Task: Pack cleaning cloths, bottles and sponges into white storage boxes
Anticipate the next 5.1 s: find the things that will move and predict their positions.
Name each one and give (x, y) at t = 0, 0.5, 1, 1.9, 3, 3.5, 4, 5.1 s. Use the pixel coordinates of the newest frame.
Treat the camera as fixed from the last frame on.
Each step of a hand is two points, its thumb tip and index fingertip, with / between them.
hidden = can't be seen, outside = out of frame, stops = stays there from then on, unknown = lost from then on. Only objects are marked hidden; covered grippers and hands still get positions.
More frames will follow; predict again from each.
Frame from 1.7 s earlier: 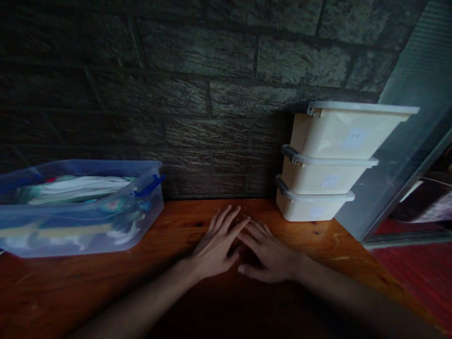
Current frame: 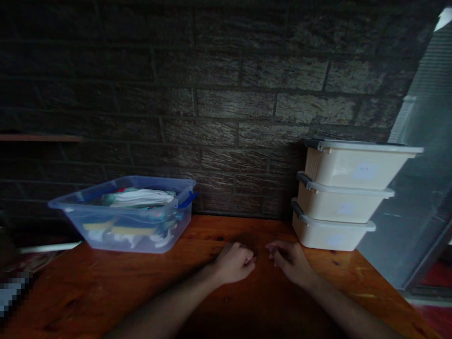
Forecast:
white plastic storage box: (357, 168) (357, 168) (357, 168) (352, 165) (337, 128) (254, 170) (251, 214) (255, 256)
white box lid with grey handle: (362, 146) hidden hidden (356, 140) (343, 95) (256, 132) (253, 181) (253, 220)
left hand: (252, 258)/(246, 269) (255, 265)/(248, 271) (254, 260)/(246, 269) (313, 134)/(306, 145) (304, 89)/(296, 99) (201, 127)/(202, 143) (205, 182)/(217, 189) (210, 222)/(221, 220)
right hand: (271, 249)/(266, 252) (274, 252)/(269, 252) (275, 251)/(271, 250) (441, 125)/(435, 134) (401, 87)/(405, 99) unknown

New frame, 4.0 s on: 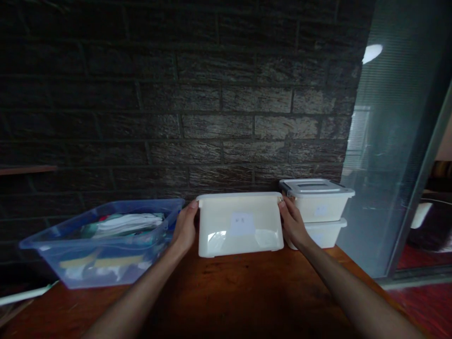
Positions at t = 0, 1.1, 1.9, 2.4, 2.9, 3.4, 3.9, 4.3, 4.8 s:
white plastic storage box: (241, 226) (247, 262) (247, 261) (244, 263) (243, 267) (245, 270) (244, 273) stops
white box lid with grey handle: (240, 196) (244, 232) (244, 231) (243, 233) (243, 236) (244, 240) (244, 244) stops
left hand: (196, 201)/(208, 207) (204, 240)/(213, 236) (205, 239)/(214, 235) (197, 231)/(209, 226) (210, 238)/(215, 230) (215, 240)/(215, 236) (215, 241)/(218, 242) (215, 241)/(219, 245) (213, 241)/(216, 250)
right hand: (280, 202)/(273, 199) (285, 236)/(277, 226) (284, 235)/(277, 226) (291, 231)/(278, 228) unknown

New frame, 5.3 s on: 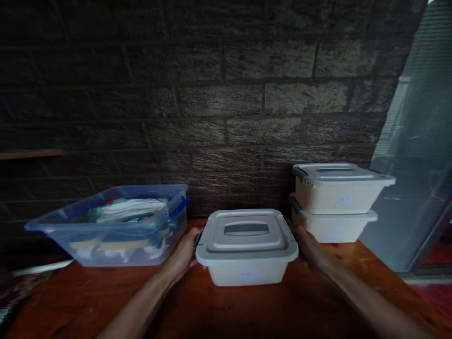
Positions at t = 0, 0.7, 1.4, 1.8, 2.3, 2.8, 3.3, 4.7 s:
white plastic storage box: (247, 270) (242, 257) stops
white box lid with grey handle: (246, 232) (244, 231) (241, 233) (265, 203) hidden outside (430, 322) hidden
left hand: (207, 231)/(212, 241) (201, 228)/(210, 218) (193, 219)/(206, 216) (197, 181)/(207, 187) (291, 230)/(295, 221) (319, 299)/(332, 303) (309, 295)/(312, 297) (297, 315)/(282, 305)
right hand: (289, 226)/(287, 242) (290, 223)/(280, 216) (291, 225)/(281, 213) (328, 191)/(312, 177) outside outside/(449, 299) (451, 318)/(410, 293) (357, 260)/(337, 238)

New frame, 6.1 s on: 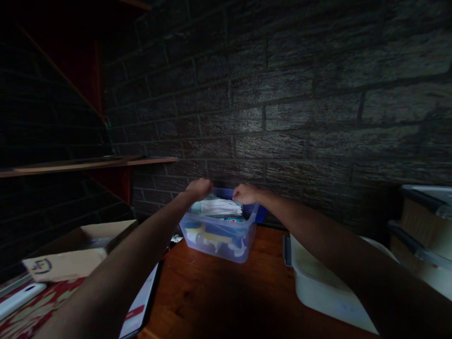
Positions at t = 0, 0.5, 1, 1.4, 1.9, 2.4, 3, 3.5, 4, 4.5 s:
light green cleaning cloth: hidden hidden (211, 198) (211, 191) (218, 175) (293, 177) (358, 211) (373, 227) (370, 210) (355, 210)
right hand: (231, 202)/(233, 199) (239, 203)/(240, 200) (223, 198)/(225, 194) (213, 185)/(219, 190) (231, 177)/(234, 175) (314, 165)/(324, 172) (371, 188)/(363, 199) (431, 158)/(413, 173) (446, 166)/(434, 178) (431, 172)/(424, 186)

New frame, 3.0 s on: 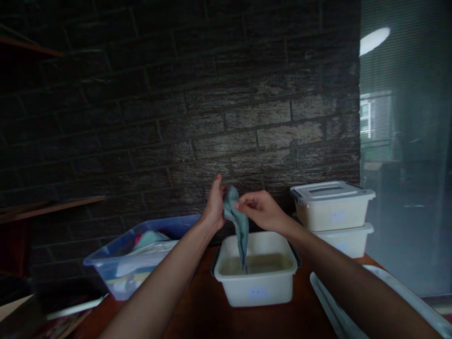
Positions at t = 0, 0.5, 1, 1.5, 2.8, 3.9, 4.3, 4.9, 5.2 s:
light green cleaning cloth: (238, 218) (257, 226) (254, 215) (247, 217) (246, 213) (251, 216) (246, 217) (246, 218) (250, 216)
left hand: (224, 175)/(234, 189) (231, 197)/(233, 201) (217, 197)/(217, 195) (211, 194)/(213, 194) (210, 194)/(210, 195) (206, 193)/(208, 197) (202, 192)/(204, 196) (202, 191)/(204, 194) (209, 193)/(210, 195)
right hand: (237, 203)/(241, 209) (277, 175)/(276, 184) (283, 179)/(283, 186) (279, 184)/(281, 191) (278, 183)/(280, 189) (281, 179)/(282, 185) (277, 180)/(279, 186) (277, 180)/(278, 187) (280, 178)/(282, 185)

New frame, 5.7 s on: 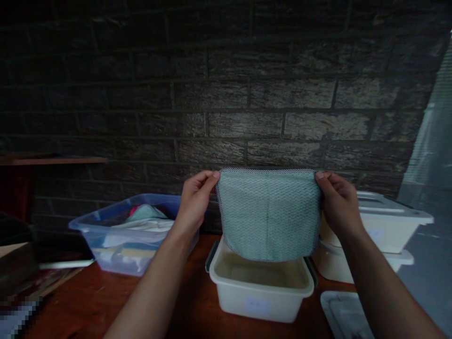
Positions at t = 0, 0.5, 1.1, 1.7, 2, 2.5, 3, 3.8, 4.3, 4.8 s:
light green cleaning cloth: (268, 214) (267, 212) (266, 212) (241, 236) (238, 235) (264, 240) (276, 226) (263, 217) (264, 211) (262, 208)
left hand: (220, 175)/(222, 179) (219, 173)/(220, 179) (220, 174)/(221, 182) (227, 179)/(223, 181) (252, 193)/(249, 183) (271, 219)/(266, 195) (248, 206)/(249, 208) (222, 175)/(225, 173) (224, 176)/(222, 181) (221, 172)/(222, 175)
right hand: (317, 174)/(315, 184) (316, 173)/(314, 183) (316, 174)/(314, 181) (282, 248)/(269, 239) (272, 221)/(269, 186) (277, 208)/(279, 213) (313, 177)/(311, 186) (307, 176)/(312, 188) (308, 180)/(308, 188) (307, 179)/(307, 185)

